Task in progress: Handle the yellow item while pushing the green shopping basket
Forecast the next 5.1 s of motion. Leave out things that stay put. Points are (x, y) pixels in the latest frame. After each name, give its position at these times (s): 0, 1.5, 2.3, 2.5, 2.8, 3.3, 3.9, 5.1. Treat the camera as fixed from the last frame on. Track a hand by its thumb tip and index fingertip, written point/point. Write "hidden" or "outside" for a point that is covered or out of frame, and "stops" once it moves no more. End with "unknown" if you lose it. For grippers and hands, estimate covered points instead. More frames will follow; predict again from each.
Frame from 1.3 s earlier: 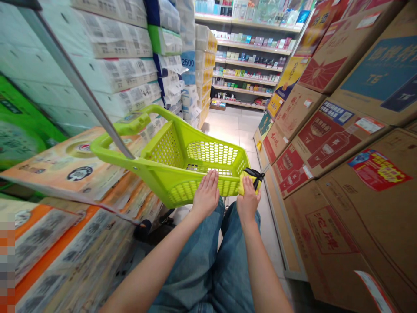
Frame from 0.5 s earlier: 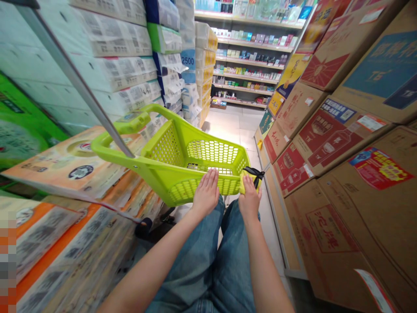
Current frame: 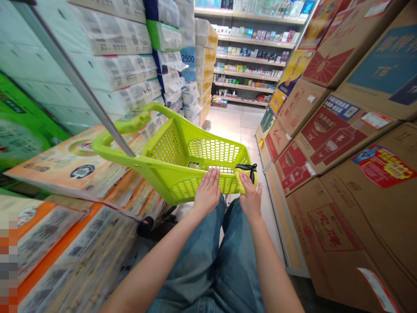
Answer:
yellow cloth with black trim: (246, 177) (243, 176) (237, 175) (252, 178) (241, 176) (253, 177) (239, 175) (239, 176)
right hand: (245, 195)/(239, 174) (242, 194)/(236, 173) (236, 194)/(228, 174) (251, 195)/(246, 175) (234, 191)/(231, 172) (252, 195)/(246, 175) (239, 194)/(232, 174) (232, 191)/(229, 171)

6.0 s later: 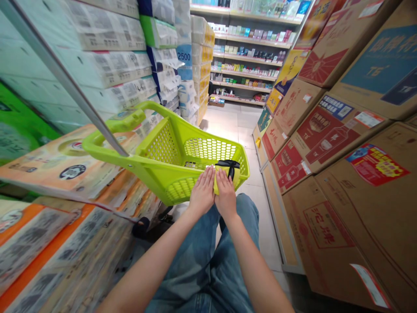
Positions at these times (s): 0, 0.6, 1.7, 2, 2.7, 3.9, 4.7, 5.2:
yellow cloth with black trim: (226, 174) (237, 174) (239, 175) (247, 178) (249, 178) (236, 175) (237, 176) (227, 174)
right hand: (221, 190)/(216, 171) (230, 191)/(228, 172) (236, 193)/(231, 174) (239, 193)/(239, 172) (243, 193)/(243, 172) (233, 193)/(228, 175) (235, 192)/(229, 174) (221, 190)/(216, 170)

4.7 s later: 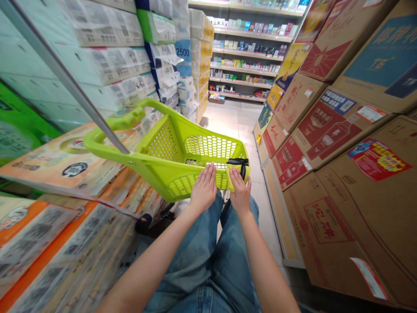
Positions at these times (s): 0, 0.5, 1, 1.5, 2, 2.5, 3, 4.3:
yellow cloth with black trim: (237, 172) (227, 171) (250, 174) (239, 172) (226, 170) (250, 173) (244, 172) (240, 171)
right hand: (236, 189)/(229, 170) (221, 187)/(217, 167) (244, 189)/(243, 169) (237, 190)/(231, 169) (221, 187)/(215, 167) (242, 187)/(242, 168) (242, 189)/(237, 169) (238, 190)/(231, 170)

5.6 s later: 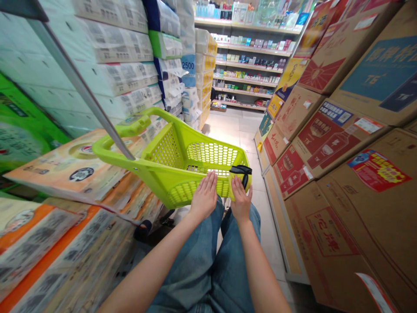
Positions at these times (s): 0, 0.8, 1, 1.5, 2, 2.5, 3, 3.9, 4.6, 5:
yellow cloth with black trim: (240, 178) (245, 180) (248, 181) (248, 181) (230, 178) (229, 179) (250, 183) (228, 178) (228, 178) (245, 178)
right hand: (236, 197)/(232, 179) (244, 196)/(239, 178) (241, 195)/(241, 176) (246, 199)/(241, 178) (227, 196)/(220, 179) (223, 194)/(219, 179) (243, 199)/(248, 181) (224, 194)/(217, 175) (223, 193)/(215, 174) (248, 193)/(241, 176)

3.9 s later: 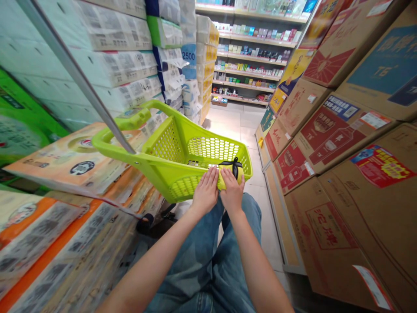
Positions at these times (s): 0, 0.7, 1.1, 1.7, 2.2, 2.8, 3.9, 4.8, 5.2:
yellow cloth with black trim: (230, 173) (230, 172) (247, 173) (249, 173) (245, 181) (241, 196) (238, 204) (234, 199) (238, 196)
lime green shopping cart: (187, 157) (187, 157) (188, 156) (189, 156) (198, 154) (204, 158) (215, 161) (201, 163) (200, 163)
left hand: (216, 187)/(220, 169) (216, 187)/(220, 169) (216, 187)/(220, 169) (216, 186)/(219, 169) (212, 180)/(212, 164) (212, 184)/(207, 167) (215, 181)/(211, 171) (184, 176)/(185, 163) (201, 214)/(209, 201)
right hand: (226, 189)/(218, 170) (224, 187)/(217, 169) (250, 188)/(243, 171) (252, 186)/(245, 175) (242, 193)/(239, 181) (236, 208)/(233, 194) (232, 214)/(229, 203) (233, 213)/(224, 199) (239, 207)/(231, 196)

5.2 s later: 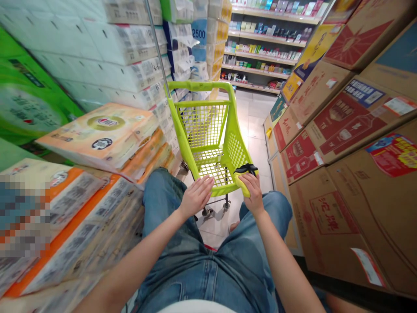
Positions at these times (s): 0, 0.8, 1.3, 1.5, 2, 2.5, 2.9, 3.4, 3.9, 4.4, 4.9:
yellow cloth with black trim: (245, 178) (251, 178) (222, 187) (222, 188) (221, 187) (249, 177) (250, 178) (242, 181) (221, 187) (252, 175) (225, 186)
left hand: (209, 192)/(217, 181) (203, 199)/(214, 184) stops
right hand: (245, 189)/(237, 178) (253, 193)/(246, 178) (218, 204)/(212, 187) (217, 205)/(210, 188) (218, 204)/(211, 188) (251, 194)/(244, 177) (245, 194)/(242, 177) (243, 196)/(235, 181) (215, 202)/(209, 185) (252, 192)/(247, 176) (218, 204)/(211, 188)

